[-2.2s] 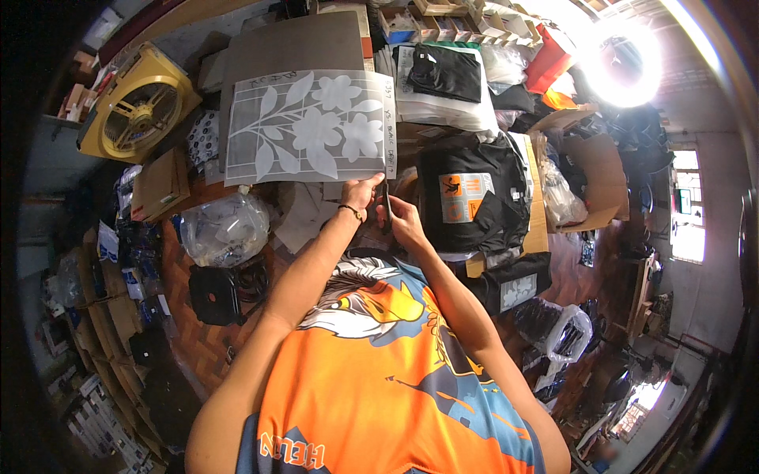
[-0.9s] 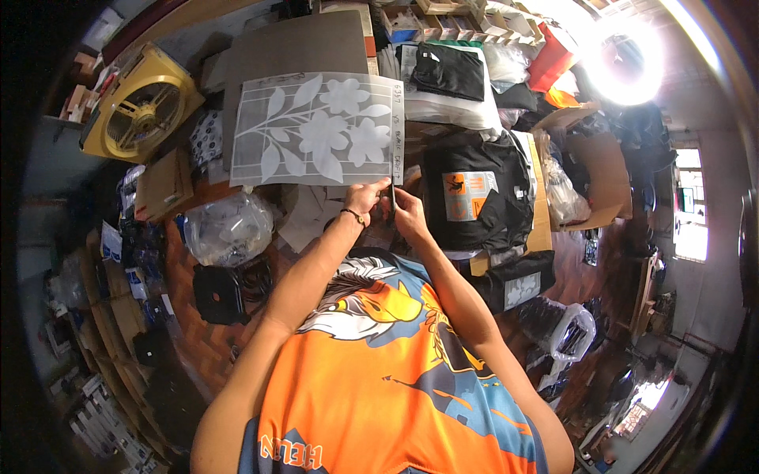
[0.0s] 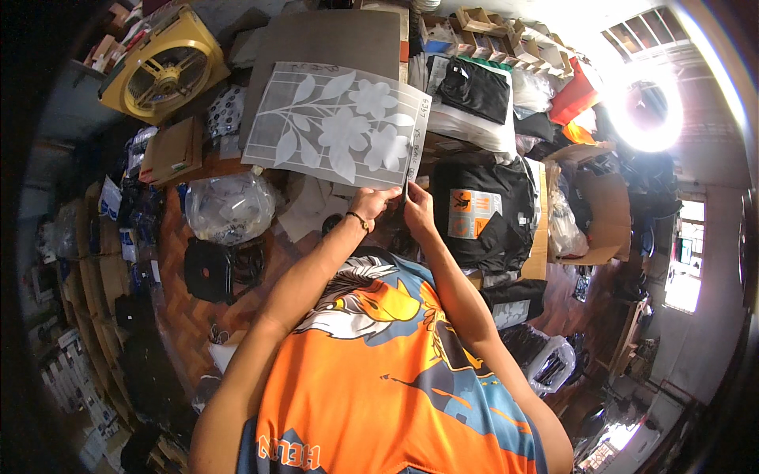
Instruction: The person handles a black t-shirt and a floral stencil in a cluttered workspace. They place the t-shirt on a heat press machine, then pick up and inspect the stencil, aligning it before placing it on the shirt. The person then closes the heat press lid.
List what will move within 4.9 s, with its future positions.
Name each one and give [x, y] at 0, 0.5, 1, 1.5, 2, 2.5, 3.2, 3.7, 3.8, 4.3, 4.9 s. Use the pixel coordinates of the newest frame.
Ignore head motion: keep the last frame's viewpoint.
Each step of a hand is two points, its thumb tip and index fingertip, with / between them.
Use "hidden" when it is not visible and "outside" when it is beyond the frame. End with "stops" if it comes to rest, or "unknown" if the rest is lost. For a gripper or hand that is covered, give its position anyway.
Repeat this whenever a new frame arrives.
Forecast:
translucent floral stencil sheet: [336, 123] [338, 123] [339, 125] [339, 127] [338, 127] [349, 130] [357, 115] [356, 111] [349, 111] [374, 116] [371, 117]
black-handled scissors: [406, 186] [408, 180] [413, 166] [425, 144] [454, 112] [455, 107] [430, 177] [398, 189] [406, 182] [429, 198] [422, 201]
left hand: [398, 191]/[397, 186] [398, 193]/[395, 187] [396, 199]/[392, 194] [392, 206]/[390, 204] [389, 210]/[385, 212] [379, 202]/[377, 199] [289, 176]/[292, 174] [377, 169]/[393, 181] [380, 167]/[390, 178] [375, 164]/[378, 176] [378, 167]/[377, 180]
right hand: [399, 188]/[395, 183] [401, 178]/[398, 171] [405, 165]/[402, 159] [421, 140]/[417, 138] [441, 116]/[440, 116] [437, 116]/[443, 113] [413, 184]/[417, 177] [405, 192]/[405, 186] [405, 194]/[407, 188] [421, 198]/[413, 199] [412, 205]/[407, 203]

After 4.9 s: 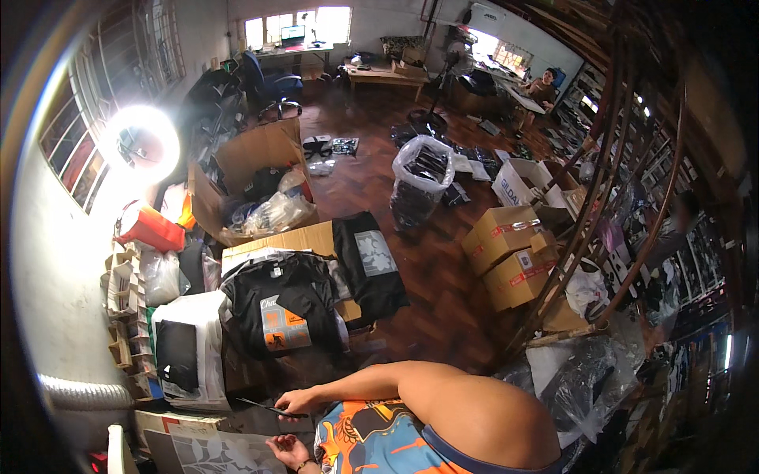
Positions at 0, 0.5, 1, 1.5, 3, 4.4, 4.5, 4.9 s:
black-handled scissors: [273, 409] [265, 413] [273, 422] [269, 421] [270, 415] [250, 414] [247, 414] [231, 414]
left hand: [262, 440]/[272, 440] [272, 436]/[276, 436] [271, 436]/[274, 435] [271, 436]/[272, 435] [273, 431]/[272, 433] [276, 433]/[278, 434] [276, 434]/[278, 435] [281, 438]/[284, 438]
right hand: [278, 419]/[279, 420] [275, 419]/[268, 419] [278, 429]/[269, 428] [272, 428]/[265, 427] [273, 423]/[264, 421] [250, 424]/[244, 421] [248, 424]/[243, 421] [229, 424]/[226, 422]

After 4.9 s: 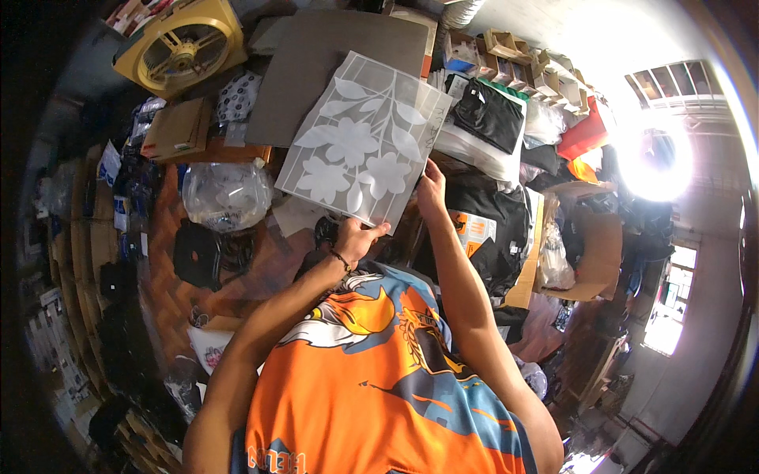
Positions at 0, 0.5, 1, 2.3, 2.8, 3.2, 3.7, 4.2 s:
translucent floral stencil sheet: [365, 140] [361, 121] [351, 130] [386, 139] [431, 203] [483, 269] [486, 306] [482, 298]
black-handled scissors: [425, 169] [479, 101] [463, 103] [601, 427] [598, 433] [534, 338] [462, 316] [467, 297]
left hand: [389, 226]/[384, 226] [376, 233]/[375, 230] [371, 229]/[368, 234] [335, 150]/[340, 153] [398, 198]/[400, 196] [449, 252]/[449, 247] [450, 264]/[449, 259] [437, 261]/[436, 257]
right hand: [415, 162]/[413, 154] [471, 101]/[469, 97] [452, 104]/[457, 100] [585, 444]/[601, 436] [604, 452]/[617, 447] [531, 333]/[533, 331] [456, 319]/[461, 321] [467, 302]/[470, 302]

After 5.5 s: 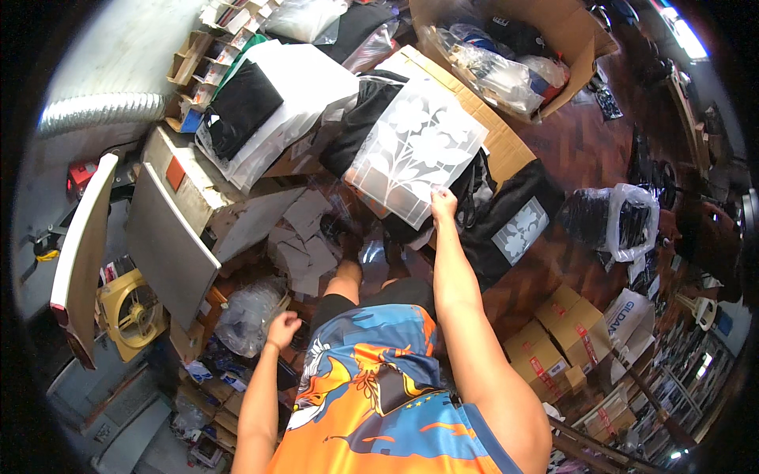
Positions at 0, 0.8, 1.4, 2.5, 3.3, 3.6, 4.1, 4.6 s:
translucent floral stencil sheet: [416, 149] [404, 164] [404, 164] [395, 150] [401, 139] stops
plain black t-shirt: [243, 108] [243, 108] [243, 108] [243, 108] [233, 113] [140, 176] [159, 285] [160, 334]
right hand: [430, 190]/[433, 188] [440, 246]/[447, 240] [434, 240]/[434, 237] [359, 174]/[362, 172] [265, 94]/[283, 83] [179, 138]/[186, 130] [181, 258]/[155, 242] [175, 309]/[162, 307]

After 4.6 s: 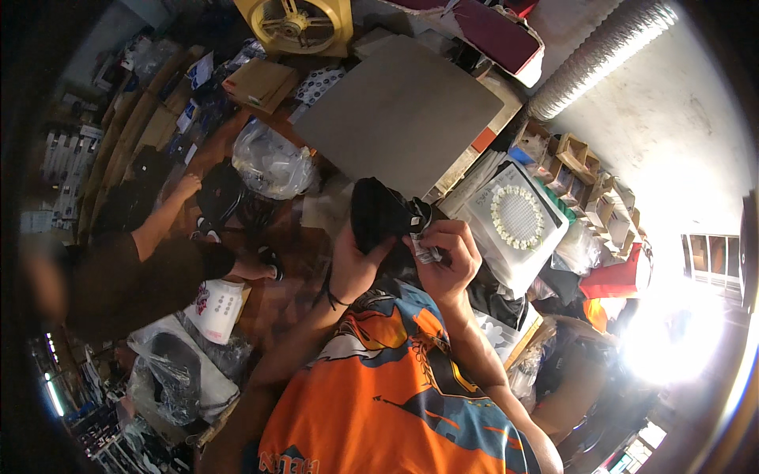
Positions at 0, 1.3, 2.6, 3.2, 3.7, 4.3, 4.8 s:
plain black t-shirt: [385, 216] [227, 148] [361, 134] [357, 136] [359, 146] [365, 148] [366, 139]
left hand: [391, 238]/[385, 211] [260, 174]/[262, 170] [353, 89]/[352, 80] [336, 69]/[335, 66] [353, 75]/[350, 68] [291, 128]/[297, 146] [281, 135]/[279, 143]
right hand: [413, 239]/[427, 236] [329, 165]/[326, 155] [461, 171]/[464, 177] [476, 180]/[482, 183] [479, 161]/[486, 165] [427, 254]/[411, 246] [407, 253]/[410, 254]

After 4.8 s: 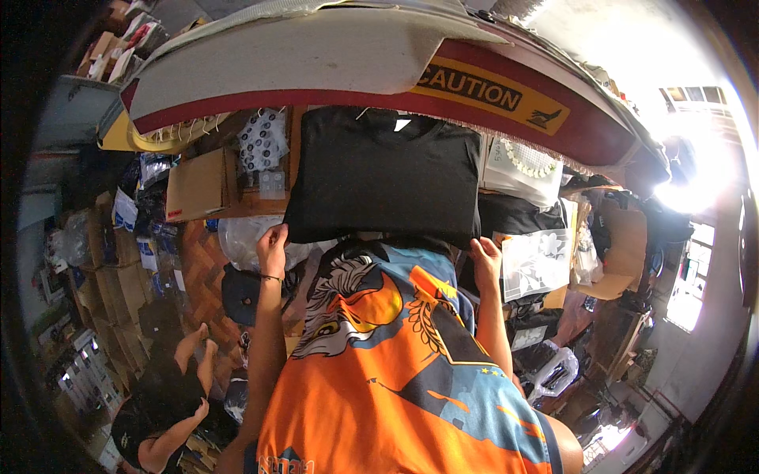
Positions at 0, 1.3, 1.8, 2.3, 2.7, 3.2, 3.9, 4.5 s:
plain black t-shirt: [385, 178] [378, 198] [374, 197] [378, 184] [384, 166] [386, 167] [382, 171] [376, 156]
small red-orange rectangular pad: hidden hidden hidden hidden hidden [467, 95] [455, 90] [499, 199]
left hand: [284, 224]/[287, 229] [284, 126]/[274, 113] [361, 126]/[355, 116] [363, 126]/[367, 114] [355, 111]/[354, 89] [348, 108]/[345, 87] [345, 112]/[349, 96] [353, 100]/[357, 92]
right hand: [473, 241]/[475, 239] [495, 138]/[503, 130] [387, 145]/[390, 130] [394, 163]/[396, 140] [434, 221]/[446, 197] [467, 242]/[474, 237] [445, 102]/[456, 104] [492, 202]/[496, 203]

